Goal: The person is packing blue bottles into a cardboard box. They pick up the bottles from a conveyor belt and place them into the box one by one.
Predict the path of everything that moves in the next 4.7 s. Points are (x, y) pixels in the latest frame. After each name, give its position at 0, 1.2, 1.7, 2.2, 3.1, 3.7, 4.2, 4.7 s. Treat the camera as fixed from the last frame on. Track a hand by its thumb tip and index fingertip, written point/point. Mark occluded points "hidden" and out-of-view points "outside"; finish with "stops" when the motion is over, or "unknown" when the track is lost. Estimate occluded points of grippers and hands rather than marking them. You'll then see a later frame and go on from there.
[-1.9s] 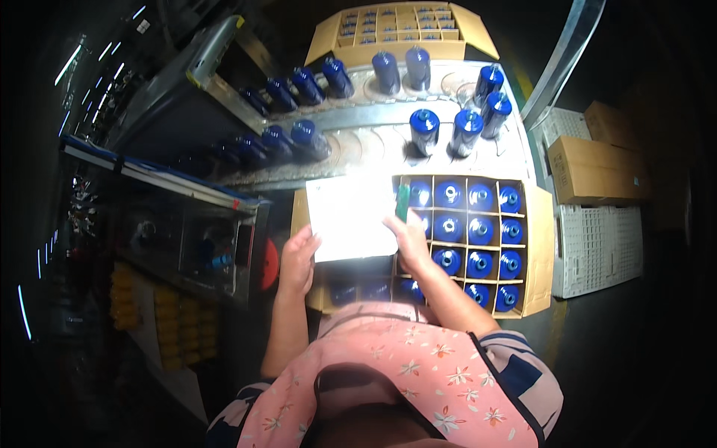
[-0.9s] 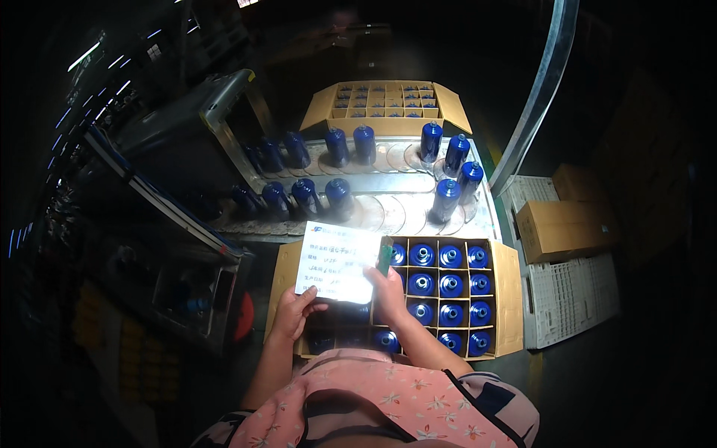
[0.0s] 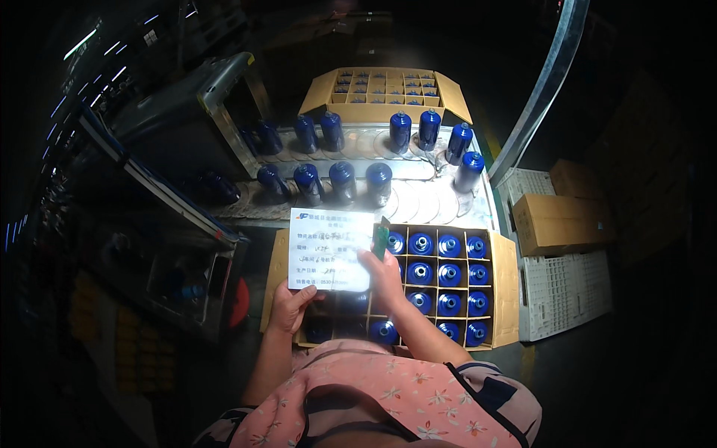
white paper label: (330, 250) (345, 246) (367, 248) (370, 246) stops
green utility knife: (380, 239) (399, 235) (422, 237) (424, 233) (424, 228) (425, 229) (427, 229) (427, 234)
left hand: (314, 287)/(314, 271) (332, 284)/(338, 273) (353, 285)/(357, 273) (356, 283)/(359, 273) (359, 278)/(361, 268) (358, 279)/(361, 268) (360, 278)/(363, 268) (359, 284)/(361, 273)
right hand: (361, 252)/(356, 250) (377, 244)/(376, 242) (401, 245)/(400, 243) (403, 244)/(403, 245) (406, 238)/(402, 239) (407, 239)/(403, 241) (409, 239)/(404, 240) (409, 244)/(407, 246)

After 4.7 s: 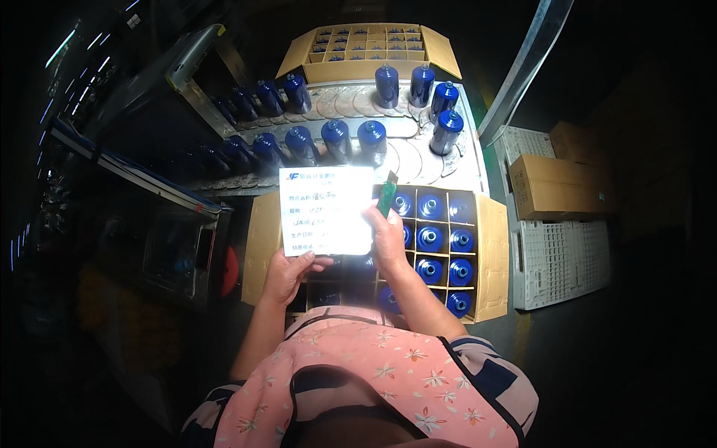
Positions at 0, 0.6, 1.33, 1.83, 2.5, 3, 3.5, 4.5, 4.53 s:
white paper label: (326, 211) (308, 223) (316, 216) (316, 218) (318, 214) (319, 218) (317, 218) (310, 218) (310, 219)

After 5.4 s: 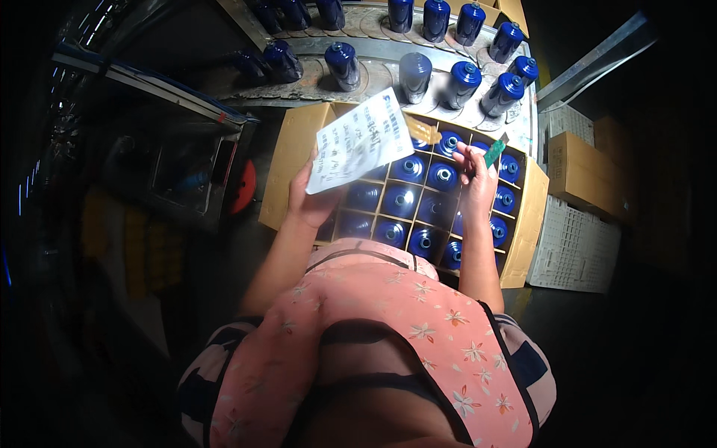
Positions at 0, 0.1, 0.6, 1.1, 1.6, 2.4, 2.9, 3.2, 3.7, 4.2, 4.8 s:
white paper label: (360, 141) (322, 157) (262, 133) (190, 169) stops
green utility knife: (494, 152) (516, 167) (532, 189) (460, 161) (442, 132) (459, 134) stops
blue bottle: hidden (327, 226) (327, 226) (327, 226) (322, 221) (283, 183) (275, 136) (287, 100) (321, 46) (349, 47) (375, 31)
left hand: (318, 153)/(333, 151) (302, 154)/(309, 156) (275, 154)/(271, 151) (194, 165)/(200, 161) (310, 218)/(319, 207) (235, 171)/(243, 159) (242, 132)/(241, 118) (263, 100)/(257, 87) (295, 45)/(292, 40) (339, 62)/(354, 59) (325, 46)/(342, 39)
right hand: (477, 150)/(470, 149) (499, 160)/(493, 158) (517, 184)/(513, 180) (447, 165)/(450, 157) (436, 139)/(442, 134) (451, 141)/(454, 133) (448, 145)/(453, 137) (448, 144)/(453, 136) stops

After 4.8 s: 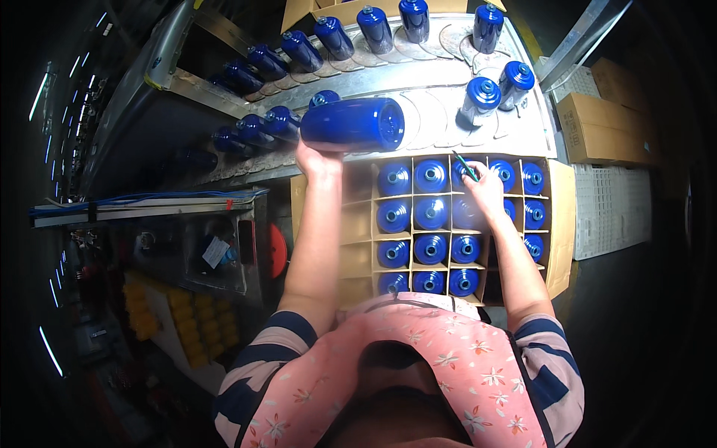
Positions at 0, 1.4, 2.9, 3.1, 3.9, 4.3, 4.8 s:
green utility knife: (466, 168) (463, 171) (444, 266) (430, 274) (440, 246) (437, 242) (440, 232)
blue bottle: (352, 124) (540, 254) (540, 254) (540, 254) hidden hidden hidden
blue bottle: (464, 175) (465, 179) (402, 334) (395, 339) (386, 328) stops
left hand: (303, 124)/(317, 109) (319, 224)/(315, 215) (394, 287)/(428, 278) (387, 282)/(423, 269) (380, 282)/(407, 272) (378, 278)/(405, 267) (378, 270)/(403, 256)
right hand: (465, 178)/(468, 166) (463, 183)/(467, 170) (433, 279)/(424, 267) (421, 289)/(410, 274) (388, 256)/(392, 236) (385, 252)/(392, 230) (393, 243)/(401, 219)

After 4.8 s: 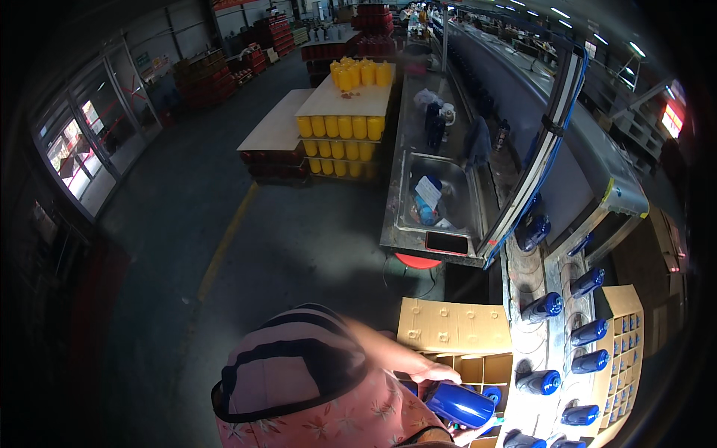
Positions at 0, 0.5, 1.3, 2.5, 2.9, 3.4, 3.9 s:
green utility knife: (496, 422) (511, 414) (546, 422) (493, 398) (548, 419) (558, 389) (485, 400)
blue bottle: (459, 404) (530, 378) (584, 401) (606, 381) stops
blue bottle: (490, 399) (490, 399) (490, 399) (497, 397) (550, 393) (559, 375) (577, 426)
left hand: (462, 380)/(458, 393) (473, 352)/(474, 359) (474, 334)/(482, 321) (470, 332)/(477, 322) (469, 330)/(477, 320) (469, 337)/(476, 327) (468, 338)/(475, 329)
right hand: (499, 397)/(497, 395) (508, 407)/(508, 401) (548, 409)/(552, 409) (486, 399)/(494, 401) (537, 411)/(547, 408) (552, 384)/(550, 391) (482, 402)/(489, 396)

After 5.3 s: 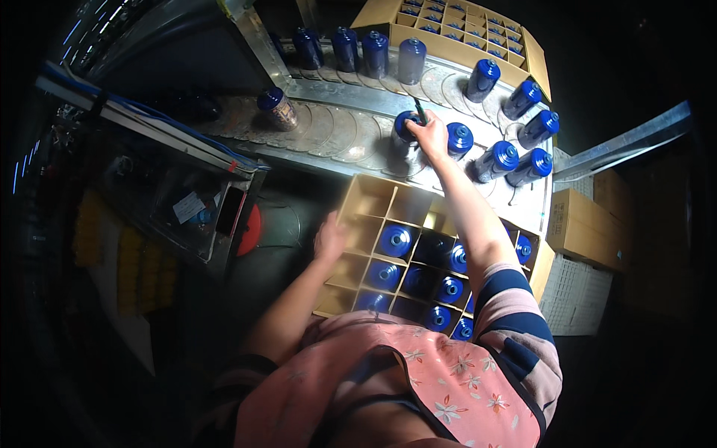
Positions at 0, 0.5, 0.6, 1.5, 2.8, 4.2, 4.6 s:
green utility knife: (420, 113) (439, 120) (443, 122) (428, 247) (494, 143) (518, 175) (466, 125)
blue bottle: (406, 131) (431, 143) (435, 149) (564, 172) stops
blue bottle: (394, 240) (394, 240) (394, 240) (413, 254) (469, 154) (541, 160) (541, 160)
blue bottle: (429, 249) (429, 249) (429, 249) (429, 249) (429, 249) (472, 187) (454, 140)
left hand: (342, 226)/(336, 212) (341, 225)/(335, 213) (342, 224)/(336, 212) (359, 238)/(353, 228) (342, 223)/(336, 210) (342, 219)/(338, 206) (342, 217)/(339, 204)
right hand: (408, 121)/(417, 116) (426, 127)/(436, 126) (431, 130)/(440, 128) (421, 258)/(423, 245) (480, 147)/(485, 151) (495, 181)/(497, 171) (457, 132)/(464, 129)

